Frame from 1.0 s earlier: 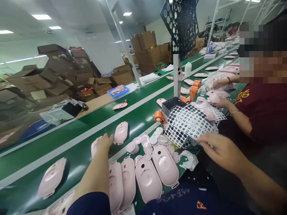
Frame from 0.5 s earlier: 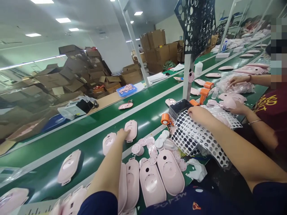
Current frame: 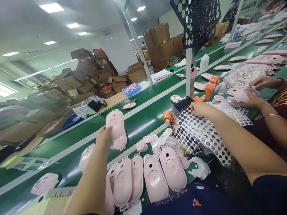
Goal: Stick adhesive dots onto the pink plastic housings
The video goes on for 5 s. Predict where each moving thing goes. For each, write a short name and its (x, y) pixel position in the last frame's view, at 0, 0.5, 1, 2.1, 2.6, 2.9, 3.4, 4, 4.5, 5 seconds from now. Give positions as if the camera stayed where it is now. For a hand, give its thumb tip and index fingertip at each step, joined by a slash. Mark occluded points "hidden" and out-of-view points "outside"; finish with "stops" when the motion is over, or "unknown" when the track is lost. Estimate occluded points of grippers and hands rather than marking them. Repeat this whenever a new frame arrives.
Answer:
pink plastic housing: (130, 138) (115, 164) (126, 175) (124, 179) (127, 178) (130, 176) (146, 167) (147, 167) (147, 166) (129, 174)
black adhesive dot: hidden hidden hidden hidden hidden hidden (145, 171) (145, 171) (147, 171) (121, 166)
right hand: (194, 113)/(191, 112) (194, 112)/(192, 114) (192, 111)/(191, 114) (190, 111)/(189, 113) (194, 112)/(192, 115) (188, 109)/(188, 111) (144, 175)/(149, 170) (141, 177)/(149, 171) (142, 175)/(151, 159) (153, 143)/(152, 133)

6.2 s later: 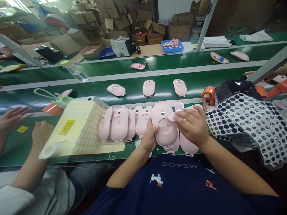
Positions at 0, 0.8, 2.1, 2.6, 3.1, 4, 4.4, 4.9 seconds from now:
pink plastic housing: (164, 124) (168, 124) (171, 128) (138, 73) (162, 86) (174, 88) stops
pink plastic housing: (148, 88) (148, 88) (148, 88) (148, 88) (148, 88) (184, 80) (168, 72) (169, 117)
black adhesive dot: (163, 112) (167, 114) (168, 117) (133, 75) hidden hidden hidden hidden
small round pink insert: (172, 117) (167, 127) (170, 132) (139, 86) hidden hidden hidden hidden
left hand: (159, 125)/(156, 113) (165, 127)/(160, 116) (167, 128)/(160, 116) (133, 85)/(123, 77) (155, 84)/(152, 83) (171, 77)/(168, 76) (152, 83)/(148, 73) (161, 120)/(153, 108)
right hand: (177, 120)/(172, 119) (172, 127)/(169, 124) (179, 133)/(175, 130) (189, 142)/(187, 145) (203, 145)/(200, 147) (261, 124)/(249, 122) (234, 103)/(239, 102) (248, 104)/(251, 106)

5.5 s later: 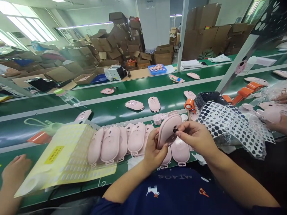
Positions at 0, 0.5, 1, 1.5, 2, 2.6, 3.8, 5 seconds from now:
pink plastic housing: (169, 130) (171, 130) (170, 130) (169, 131) (152, 134) (138, 136) (154, 135) (139, 114)
black adhesive dot: (175, 130) (178, 130) (178, 131) (176, 131) (151, 128) (132, 126) (154, 125) (135, 104)
small round pink insert: hidden hidden hidden hidden hidden (166, 128) (156, 137) (139, 114)
left hand: (166, 143)/(159, 130) (168, 144)/(162, 131) (165, 145)/(160, 133) (164, 147)/(158, 136) (150, 139)/(146, 130) (134, 138)/(132, 128) (154, 140)/(150, 127) (140, 112)/(138, 109)
right hand: (175, 133)/(179, 133) (177, 132)/(182, 134) (176, 132)/(181, 133) (174, 132)/(180, 122) (167, 136)/(169, 122) (167, 130)/(166, 133) (159, 139)/(158, 137) (178, 149)/(176, 151)

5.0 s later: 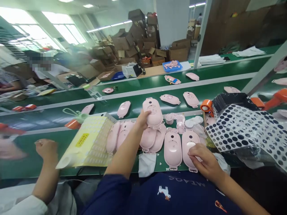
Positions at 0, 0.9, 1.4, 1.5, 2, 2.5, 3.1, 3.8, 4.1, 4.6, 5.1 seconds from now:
pink plastic housing: (152, 112) (162, 103) stops
pink plastic housing: (124, 109) (131, 98) (133, 94) (134, 94) (163, 129) (154, 133) (159, 136) (165, 138) (167, 138) (168, 133) (172, 138)
black adhesive dot: (150, 102) (158, 98) (158, 98) (158, 98) hidden hidden hidden hidden hidden hidden hidden
small round pink insert: (152, 112) (158, 103) (158, 103) (158, 103) hidden hidden hidden hidden hidden hidden hidden
small round pink insert: hidden hidden hidden hidden (181, 127) (173, 142) (166, 139) (170, 141) (171, 142) (168, 139) (164, 142)
white sheet with black dots: (249, 133) (249, 133) (249, 133) (249, 133) (249, 133) (249, 133) (249, 133) (249, 133) (249, 133) (249, 133) (242, 133)
right hand: (192, 154)/(189, 157) (204, 155)/(197, 154) (183, 134)/(177, 133) (179, 131)/(173, 131) (183, 126)/(181, 128) (175, 140)/(174, 141) (168, 161)/(165, 141) (175, 143)/(170, 143) (175, 142)/(171, 143) (189, 145)/(182, 146) (256, 125)/(258, 117)

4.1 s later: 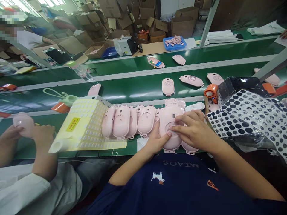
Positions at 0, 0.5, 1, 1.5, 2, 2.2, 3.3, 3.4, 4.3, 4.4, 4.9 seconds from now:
pink plastic housing: (171, 126) (171, 120) (180, 126) (187, 133) (188, 138) (183, 136) (186, 124) (185, 123) (186, 125) (187, 126) (160, 88)
black adhesive dot: hidden hidden hidden hidden hidden hidden (199, 121) (197, 122) (197, 122) (198, 122) (159, 79)
small round pink insert: (171, 128) (171, 123) (180, 128) (187, 134) (187, 139) (183, 137) (188, 134) (187, 134) (185, 136) (186, 137) (161, 89)
white sheet with black dots: (250, 118) (250, 118) (247, 121) (248, 120) (239, 119) stops
left hand: (172, 131)/(167, 119) (165, 128)/(160, 116) (164, 128)/(157, 119) (167, 128)/(160, 119) (166, 130)/(160, 120) (164, 129)/(159, 121) (174, 136)/(174, 120) (174, 137)/(174, 119) (174, 139)/(174, 121) (175, 140)/(175, 122) (155, 89)/(153, 86)
right hand: (176, 129)/(171, 130) (190, 132)/(183, 133) (265, 113)/(268, 105) (273, 110)/(286, 107) (252, 97)/(255, 97) (248, 94)/(252, 91) (187, 126)/(190, 126) (186, 126)/(190, 126) (183, 124)/(186, 111) (184, 124)/(183, 110) (197, 130)/(195, 121)

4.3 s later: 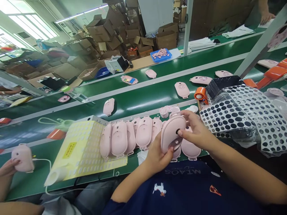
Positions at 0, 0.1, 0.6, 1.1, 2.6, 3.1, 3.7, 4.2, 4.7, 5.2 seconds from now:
pink plastic housing: (173, 134) (174, 135) (150, 100) (148, 102) stops
pink plastic housing: (144, 131) (144, 131) (144, 131) (144, 131) (139, 135) (139, 136) (141, 137) (141, 139) (141, 140) (139, 143)
black adhesive dot: (178, 131) (179, 132) (148, 92) (146, 97) stops
small round pink insert: (175, 144) (177, 145) (151, 102) (148, 102) stops
left hand: (171, 147)/(168, 129) (172, 148)/(170, 130) (148, 100)/(146, 97) (143, 100)/(140, 101) (141, 134)/(136, 124) (141, 135)/(135, 126) (142, 137)/(137, 128) (143, 138)/(138, 129) (143, 140)/(137, 130) (140, 142)/(134, 133)
right hand: (176, 131)/(177, 117) (176, 131)/(175, 117) (190, 134)/(188, 125) (202, 139)/(198, 134) (171, 142)/(171, 138) (171, 140)/(172, 139) (173, 138)/(173, 141) (174, 135)/(174, 140) (182, 118)/(179, 120) (177, 120)/(175, 121)

